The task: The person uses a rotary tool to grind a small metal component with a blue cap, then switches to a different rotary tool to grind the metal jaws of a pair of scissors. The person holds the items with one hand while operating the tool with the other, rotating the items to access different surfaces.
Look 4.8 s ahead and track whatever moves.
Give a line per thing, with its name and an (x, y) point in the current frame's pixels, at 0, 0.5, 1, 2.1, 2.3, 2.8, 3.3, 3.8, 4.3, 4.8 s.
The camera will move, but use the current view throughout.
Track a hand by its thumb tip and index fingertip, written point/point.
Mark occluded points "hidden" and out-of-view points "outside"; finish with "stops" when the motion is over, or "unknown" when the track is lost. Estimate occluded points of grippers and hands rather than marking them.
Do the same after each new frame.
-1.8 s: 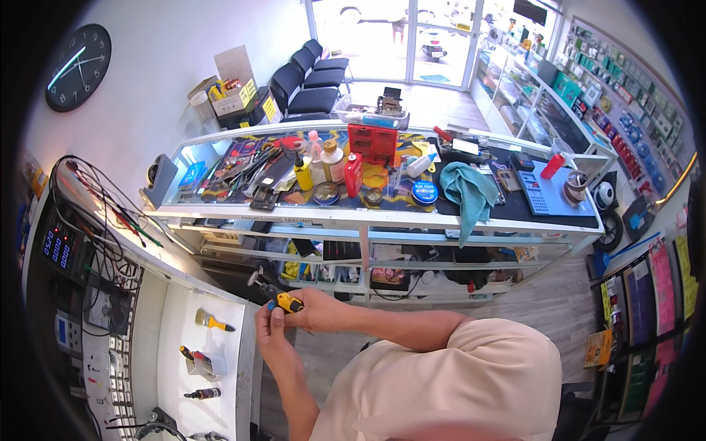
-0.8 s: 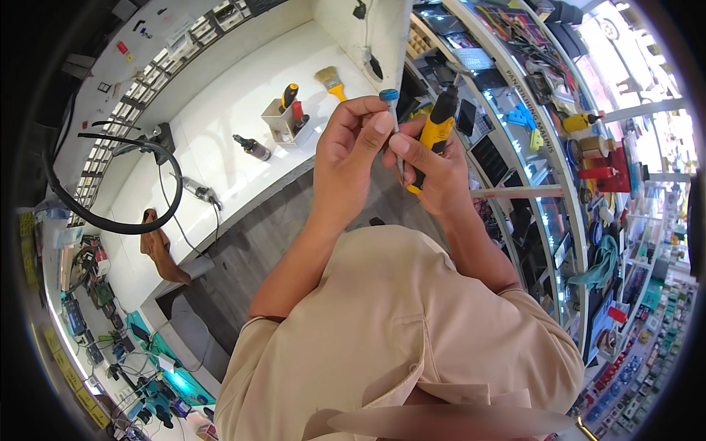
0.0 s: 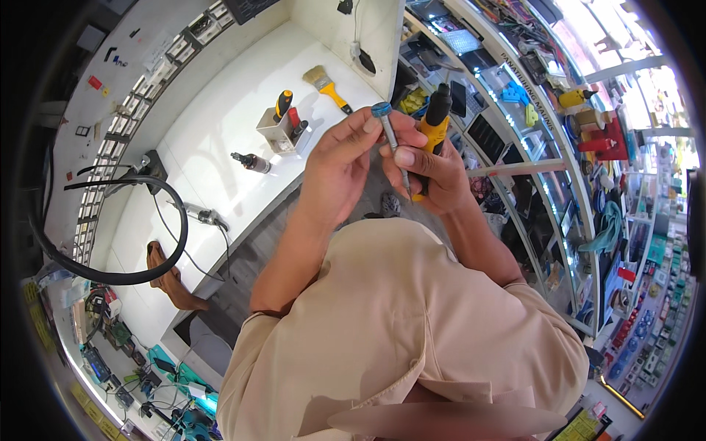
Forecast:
yellow and black rotary tool: (431, 132) (488, 115) (484, 116) (461, 143) (464, 134) (488, 125) (511, 90) (500, 85) (504, 127) (509, 117)
silver precision screwdriver with blue cap: (394, 147) (472, 123) (473, 138) (434, 101) (446, 103) (451, 111) (458, 115) (466, 114) (467, 104) (471, 103)
left hand: (369, 119)/(404, 121) (401, 90)/(403, 112) (460, 111)/(452, 101) (427, 128)/(437, 111) (424, 124)/(442, 113) (419, 113)/(453, 108) (449, 137)/(446, 119) (457, 139)/(468, 152) (456, 126)/(463, 136) (462, 124)/(464, 132)
right hand: (400, 153)/(394, 155) (482, 123)/(462, 127) (478, 129)/(459, 140) (447, 153)/(454, 139) (450, 146)/(457, 129) (465, 128)/(468, 119) (485, 86)/(474, 89) (470, 70)/(471, 89) (485, 124)/(492, 113) (491, 108)/(502, 103)

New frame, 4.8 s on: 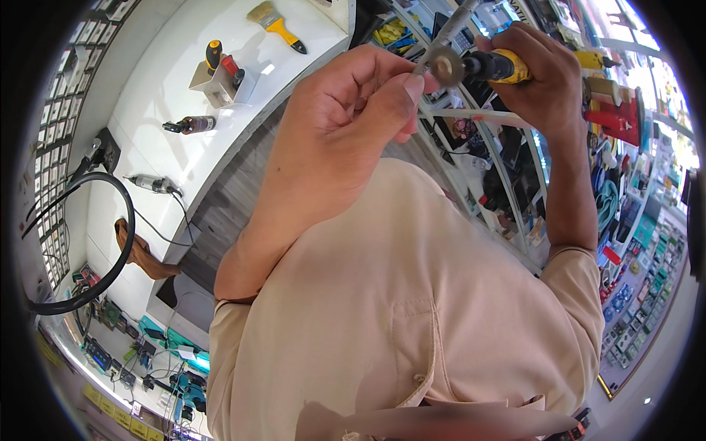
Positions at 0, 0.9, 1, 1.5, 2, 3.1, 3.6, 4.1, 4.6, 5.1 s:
yellow and black rotary tool: (503, 67) (511, 59) (513, 63) (514, 57) (514, 61) (497, 60) (476, 54) (378, 56) (329, 82) (326, 85)
silver precision screwdriver with blue cap: (439, 44) (444, 42) (443, 40) (444, 35) (443, 33) (438, 25) (429, 17) (283, 25) (194, 153) (219, 174)
left hand: (419, 79)/(427, 87) (428, 76)/(433, 80) (427, 73)/(431, 79) (428, 65)/(439, 76) (430, 60)/(446, 80) (419, 66)/(419, 79) (418, 60)/(419, 66) (300, 106)/(305, 110) (242, 214)/(256, 202) (272, 232)/(275, 224)
right hand: (478, 52)/(495, 47) (484, 45)/(501, 40) (485, 43)/(501, 39) (484, 41)/(502, 37) (485, 44)/(499, 38) (477, 63)/(487, 41) (460, 63)/(471, 42) (365, 66)/(374, 51) (313, 103)/(311, 82) (312, 114)/(308, 90)

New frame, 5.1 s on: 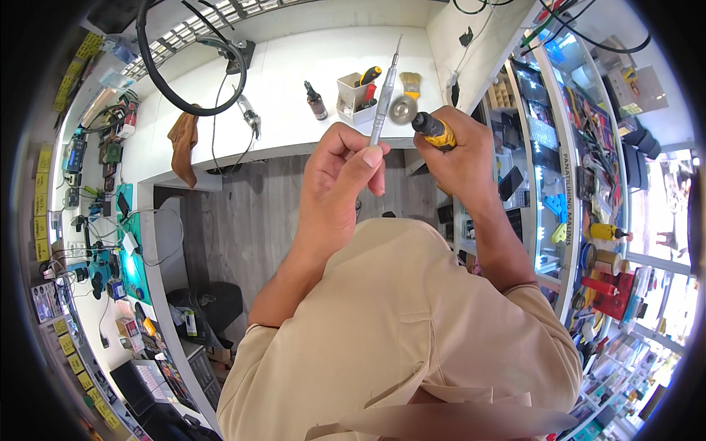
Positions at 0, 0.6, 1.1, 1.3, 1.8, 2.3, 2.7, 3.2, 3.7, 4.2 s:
yellow and black rotary tool: (436, 131) (433, 137) (431, 138) (434, 136) (428, 137) (428, 127) (419, 124) (441, 183) (456, 207) (451, 197)
silver precision screwdriver with blue cap: (383, 105) (375, 109) (372, 107) (373, 104) (369, 103) (365, 96) (341, 82) (322, 64) (342, 75) (342, 98)
left hand: (374, 150)/(372, 155) (367, 153)/(368, 157) (362, 152)/(369, 156) (362, 150)/(370, 155) (365, 145)/(355, 151) (362, 140)/(349, 143) (324, 115)/(330, 118) (312, 68)/(308, 66) (333, 69)/(331, 68) (341, 103)/(338, 98)
right hand: (417, 140)/(426, 126) (412, 143)/(423, 129) (411, 143)/(421, 130) (412, 142)/(422, 128) (411, 141)/(418, 129) (412, 130)/(419, 123) (405, 130)/(420, 129) (421, 178)/(426, 193) (435, 193)/(437, 209) (440, 190)/(444, 199)

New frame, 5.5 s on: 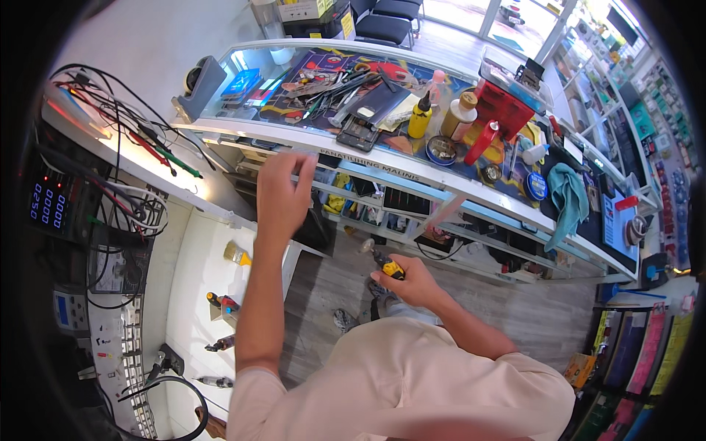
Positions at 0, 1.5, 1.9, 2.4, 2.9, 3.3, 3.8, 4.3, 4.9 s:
yellow and black rotary tool: (389, 267) (385, 194) (370, 217) (353, 271) (348, 272) (347, 267) (344, 262) (343, 260) (345, 266)
silver precision screwdriver with red cap: hidden (316, 219) (318, 259) (288, 284) (283, 290) (279, 288) stops
left hand: (312, 161)/(306, 162) (293, 217)/(283, 200) (308, 279)/(329, 272) (283, 306)/(302, 295) (277, 310)/(300, 299) (272, 307)/(296, 294) (267, 301)/(294, 288) unknown
right hand: (374, 277)/(389, 278) (355, 207)/(343, 202) (345, 241)/(339, 229) (341, 286)/(344, 272) (335, 282)/(340, 274) (333, 277)/(337, 269) (329, 273)/(334, 262) stops

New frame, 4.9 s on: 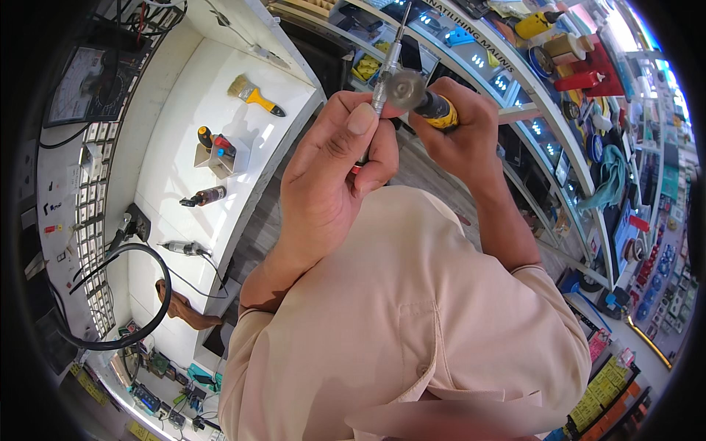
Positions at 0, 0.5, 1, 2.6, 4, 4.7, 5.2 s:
yellow and black rotary tool: (438, 111) (439, 109) (442, 110) (442, 110) (452, 109) (460, 108) (458, 108)
left hand: (354, 106)/(404, 106) (351, 105)/(403, 108) (357, 108)/(402, 110) (354, 104)/(399, 108) (373, 115)/(389, 107) (376, 109)/(392, 96) (378, 110)/(391, 93)
right hand: (412, 110)/(427, 107) (413, 113)/(426, 103) (413, 117)/(426, 102) (414, 117)/(427, 102) (427, 112)/(434, 94) (430, 105)/(445, 97) (428, 104)/(444, 99)

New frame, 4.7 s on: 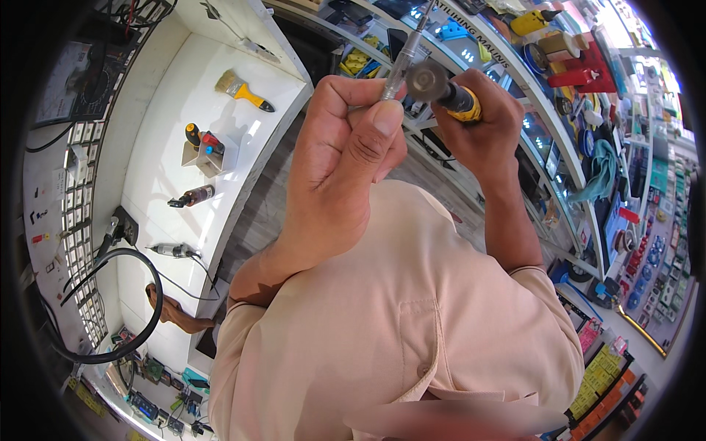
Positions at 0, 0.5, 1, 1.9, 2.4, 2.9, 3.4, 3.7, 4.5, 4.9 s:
left hand: (387, 103)/(400, 90) (389, 103)/(399, 87) (387, 104)/(398, 85) (384, 124)/(396, 84) (386, 113)/(396, 77) (388, 110)/(394, 74) (387, 113)/(392, 75) (389, 113)/(393, 76) (394, 107)/(400, 73) (390, 105)/(398, 70)

